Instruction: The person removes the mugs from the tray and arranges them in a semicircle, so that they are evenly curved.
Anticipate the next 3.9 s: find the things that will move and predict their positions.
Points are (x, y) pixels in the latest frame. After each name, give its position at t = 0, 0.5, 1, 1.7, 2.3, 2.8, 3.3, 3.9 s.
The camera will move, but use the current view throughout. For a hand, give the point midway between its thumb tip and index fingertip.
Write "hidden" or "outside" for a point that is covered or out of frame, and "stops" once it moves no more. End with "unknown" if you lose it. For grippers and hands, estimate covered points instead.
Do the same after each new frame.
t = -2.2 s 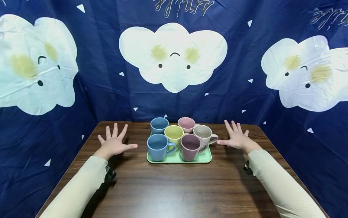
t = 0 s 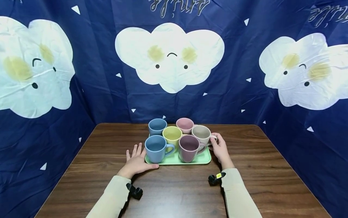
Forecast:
light green tray: (177, 150) (177, 150) (177, 150) (177, 151) (165, 150) (145, 151) (141, 151) (141, 150)
beige mug: (201, 136) (201, 136) (201, 136) (201, 136) (189, 135) (170, 135) (165, 135) (165, 135)
purple mug: (189, 148) (189, 148) (189, 148) (189, 148) (175, 148) (154, 148) (150, 149) (150, 149)
pink mug: (185, 127) (185, 127) (185, 127) (185, 127) (173, 126) (155, 127) (151, 127) (151, 127)
yellow mug: (172, 137) (172, 137) (172, 137) (172, 137) (159, 137) (139, 137) (135, 137) (135, 137)
blue mug: (156, 149) (156, 149) (156, 149) (156, 149) (142, 148) (120, 149) (115, 150) (115, 150)
blue mug: (158, 127) (158, 127) (158, 127) (158, 127) (145, 127) (126, 127) (122, 127) (122, 127)
left hand: (147, 155) (148, 154) (148, 154) (148, 155) (135, 154) (115, 157) (109, 157) unknown

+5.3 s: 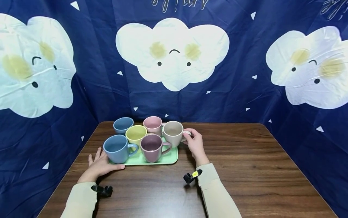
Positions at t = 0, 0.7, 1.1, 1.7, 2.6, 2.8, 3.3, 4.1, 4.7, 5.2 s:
beige mug: (173, 134) (185, 135) (188, 139) stops
right hand: (179, 132) (191, 134) (195, 138) (195, 139) (196, 133) (192, 128) (171, 127) (158, 140) (158, 146) (160, 143)

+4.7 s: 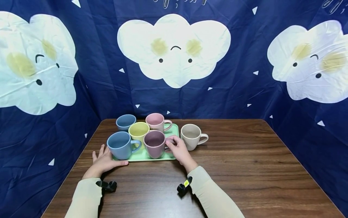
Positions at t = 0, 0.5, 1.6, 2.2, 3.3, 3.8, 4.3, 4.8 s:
purple mug: (154, 144) (155, 142) (175, 120) (191, 115) (202, 112) (202, 116) (201, 119) (201, 123)
right hand: (161, 142) (162, 140) (183, 121) (199, 116) (209, 113) (209, 117) (208, 120) (207, 124)

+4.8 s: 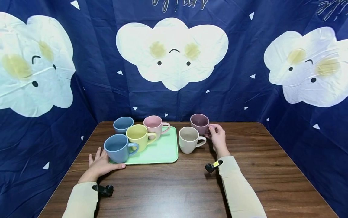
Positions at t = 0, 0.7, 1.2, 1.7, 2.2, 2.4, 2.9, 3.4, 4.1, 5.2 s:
right hand: (205, 127) (205, 129) (205, 129) (209, 125) (200, 110) (190, 107) (170, 109) (162, 117) (159, 123) (158, 126)

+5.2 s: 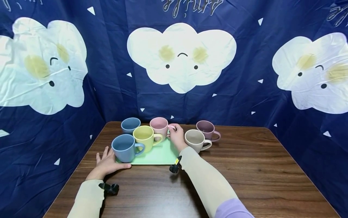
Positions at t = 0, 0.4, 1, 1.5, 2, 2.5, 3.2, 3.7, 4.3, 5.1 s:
pink mug: (159, 128) (160, 125) (160, 116) (170, 108) (185, 104) (201, 102) (214, 107) (220, 111) (222, 117) (222, 124)
right hand: (164, 127) (165, 123) (166, 114) (178, 107) (193, 103) (210, 101) (222, 106) (228, 111) (230, 118) (229, 126)

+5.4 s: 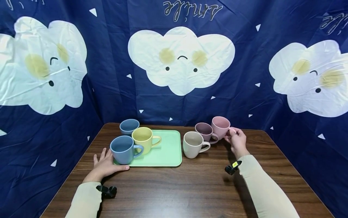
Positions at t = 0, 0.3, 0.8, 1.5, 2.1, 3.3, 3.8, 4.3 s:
right hand: (226, 129) (226, 131) (225, 134) (225, 133) (227, 118) (171, 119) (160, 129) (150, 136)

